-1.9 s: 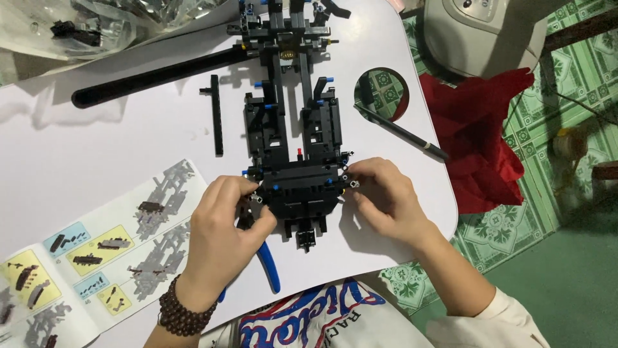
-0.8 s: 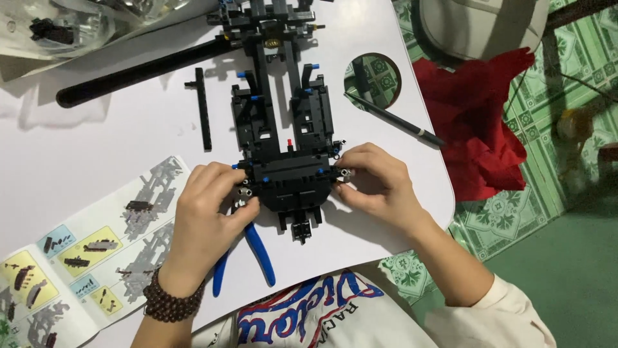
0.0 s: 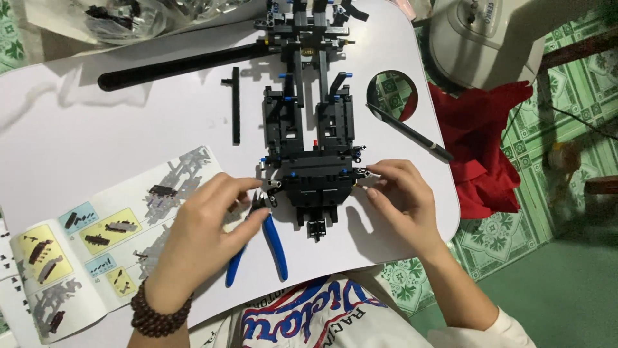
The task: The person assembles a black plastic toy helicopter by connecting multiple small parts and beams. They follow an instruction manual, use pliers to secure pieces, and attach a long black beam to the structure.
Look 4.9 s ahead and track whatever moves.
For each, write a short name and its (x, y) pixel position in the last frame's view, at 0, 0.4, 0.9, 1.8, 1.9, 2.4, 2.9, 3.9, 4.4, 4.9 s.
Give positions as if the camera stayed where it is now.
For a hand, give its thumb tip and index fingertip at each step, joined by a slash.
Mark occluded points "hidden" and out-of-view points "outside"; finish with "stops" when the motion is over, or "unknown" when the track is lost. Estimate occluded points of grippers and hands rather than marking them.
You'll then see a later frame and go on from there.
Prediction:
left hand: (259, 211)/(257, 187) (262, 201)/(257, 178) (280, 213)/(263, 167) (293, 213)/(272, 156) (293, 213)/(273, 156) (292, 214)/(272, 156) (283, 211)/(262, 174) (285, 213)/(261, 174) (279, 210)/(259, 175) (301, 213)/(259, 160)
right hand: (369, 195)/(371, 166) (369, 192)/(369, 175) (353, 197)/(364, 173) (359, 201)/(364, 184) (361, 197)/(366, 181) (364, 184)/(360, 167) (360, 192)/(361, 185) (352, 199)/(362, 183) (365, 191)/(355, 167) (368, 185)/(358, 171)

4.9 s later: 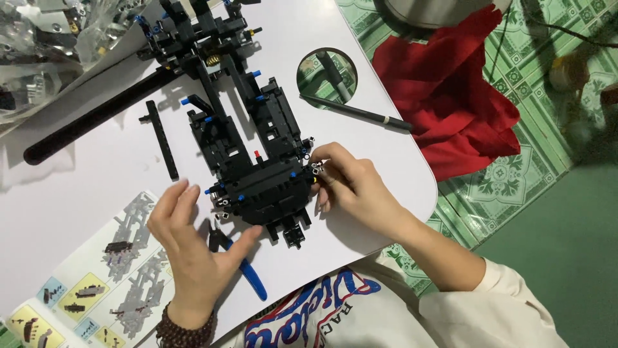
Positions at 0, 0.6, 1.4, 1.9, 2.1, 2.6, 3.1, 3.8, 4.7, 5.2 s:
black toy helicopter frame: (242, 124) (247, 129) (244, 130) (248, 131) (250, 132) (242, 134) (242, 134) (251, 115) (273, 99) (287, 97)
left hand: (263, 226)/(202, 186) (269, 234)/(236, 179) (264, 233)/(232, 179) (262, 235)/(232, 180) (260, 238)/(233, 182) (259, 238)/(229, 184) (258, 238)/(229, 182) (261, 243)/(234, 180) (277, 230)/(259, 158) (331, 210)/(319, 175)
right hand: (326, 176)/(310, 165) (327, 192)/(305, 173) (317, 195)/(304, 176) (333, 190)/(306, 182) (334, 189)/(303, 185) (315, 201)/(301, 183) (316, 199)/(310, 185) (350, 223)/(335, 187) (350, 236)/(347, 191) (347, 247)/(345, 200)

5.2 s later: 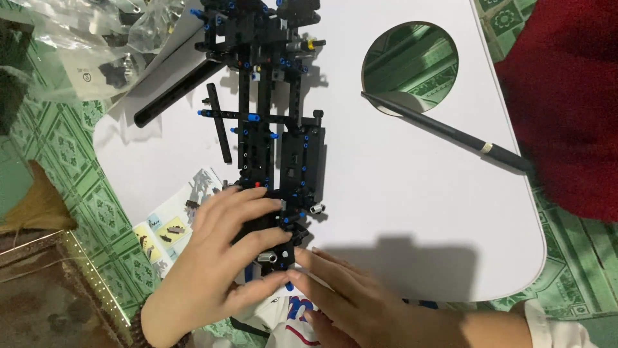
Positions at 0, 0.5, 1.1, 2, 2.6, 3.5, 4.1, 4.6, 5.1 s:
black toy helicopter frame: (266, 140) (270, 146) (282, 154) (252, 171) (256, 177) (228, 191) (234, 192) stops
left hand: (289, 278)/(284, 237) (284, 270)/(285, 238) (283, 289)/(283, 262) (252, 290)/(246, 263) (244, 287)/(238, 262) (206, 322)/(217, 289) (227, 330)/(212, 288) (223, 322)/(213, 301) (226, 318)/(212, 299)
right hand: (316, 310)/(300, 275) (315, 310)/(296, 287) (310, 280)/(296, 252) (263, 289)/(258, 279) (244, 290)/(242, 281) (261, 291)/(253, 282) (276, 287)/(268, 277) (281, 289)/(274, 278) (284, 288)/(278, 275)

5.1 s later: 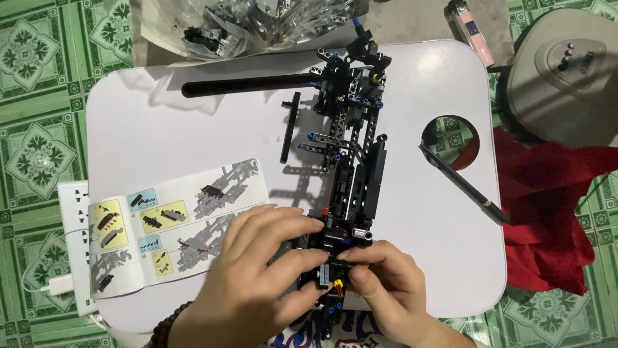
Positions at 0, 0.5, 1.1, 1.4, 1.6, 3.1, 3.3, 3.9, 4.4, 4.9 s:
black toy helicopter frame: (351, 179) (349, 174) (358, 149) (355, 152) (356, 156) (335, 138) (329, 138) (328, 153) (325, 158) (322, 156)
left hand: (317, 286)/(320, 263) (313, 279)/(306, 264) (312, 266)/(309, 269) (274, 285)/(274, 281) (241, 270)/(242, 260) (276, 232)/(273, 209) (277, 229)/(273, 203) (285, 224)/(283, 225) (287, 223)/(281, 227) (285, 222)/(279, 215)
right hand: (357, 274)/(349, 262) (367, 269)/(359, 258) (393, 229)/(391, 214) (401, 226)/(399, 218) (410, 228)/(403, 217) (384, 231)/(406, 199) (378, 229)/(403, 198) (379, 238)/(397, 203) (384, 234)/(397, 204) (392, 229)/(400, 204)

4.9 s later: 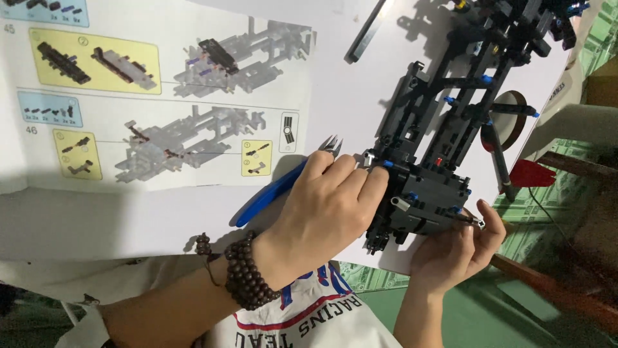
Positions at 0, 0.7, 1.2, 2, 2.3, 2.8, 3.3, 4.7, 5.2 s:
black toy helicopter frame: (454, 116) (453, 119) (450, 115) (446, 118) (446, 116) (460, 124) (469, 119) (481, 127) (463, 158)
left hand: (371, 180)/(374, 171) (360, 195)/(360, 191) (388, 243)/(369, 189) (368, 186)/(364, 187) (370, 186)/(362, 193) (372, 184)/(392, 173) (376, 210)/(384, 178) (394, 210)/(420, 174) unknown
right hand: (467, 226)/(482, 204) (471, 220)/(479, 205) (474, 219)/(480, 203) (468, 218)/(475, 201) (468, 217)/(475, 200) (476, 225)/(493, 202) (461, 218)/(477, 198) (448, 223)/(468, 203) outside

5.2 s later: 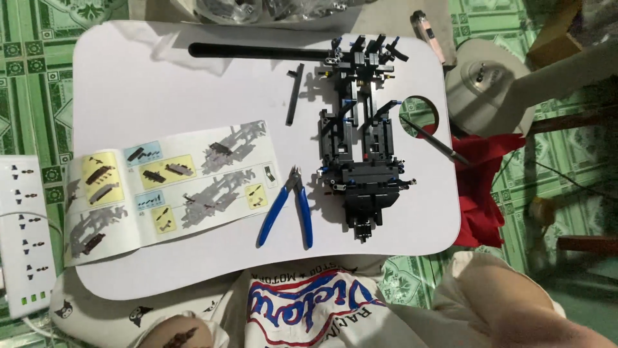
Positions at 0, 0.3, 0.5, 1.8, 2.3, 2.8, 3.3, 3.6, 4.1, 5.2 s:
black toy helicopter frame: (359, 137) (359, 137) (359, 137) (367, 154) (363, 154) (366, 156) (375, 148) (378, 150) (372, 144) (349, 139)
black beam with pin: (295, 95) (295, 95) (295, 95) (295, 95) (296, 103) (289, 115) (295, 146) (299, 159) (309, 160) (117, 262)
right hand: (446, 337)/(441, 320) (480, 264)/(486, 261) (484, 207)/(484, 201) (385, 140)/(391, 138) (384, 139)/(388, 134) (384, 141)/(390, 132) (394, 136)/(396, 127) (396, 134)/(401, 125) (392, 130)/(396, 122) (366, 113)/(363, 97)

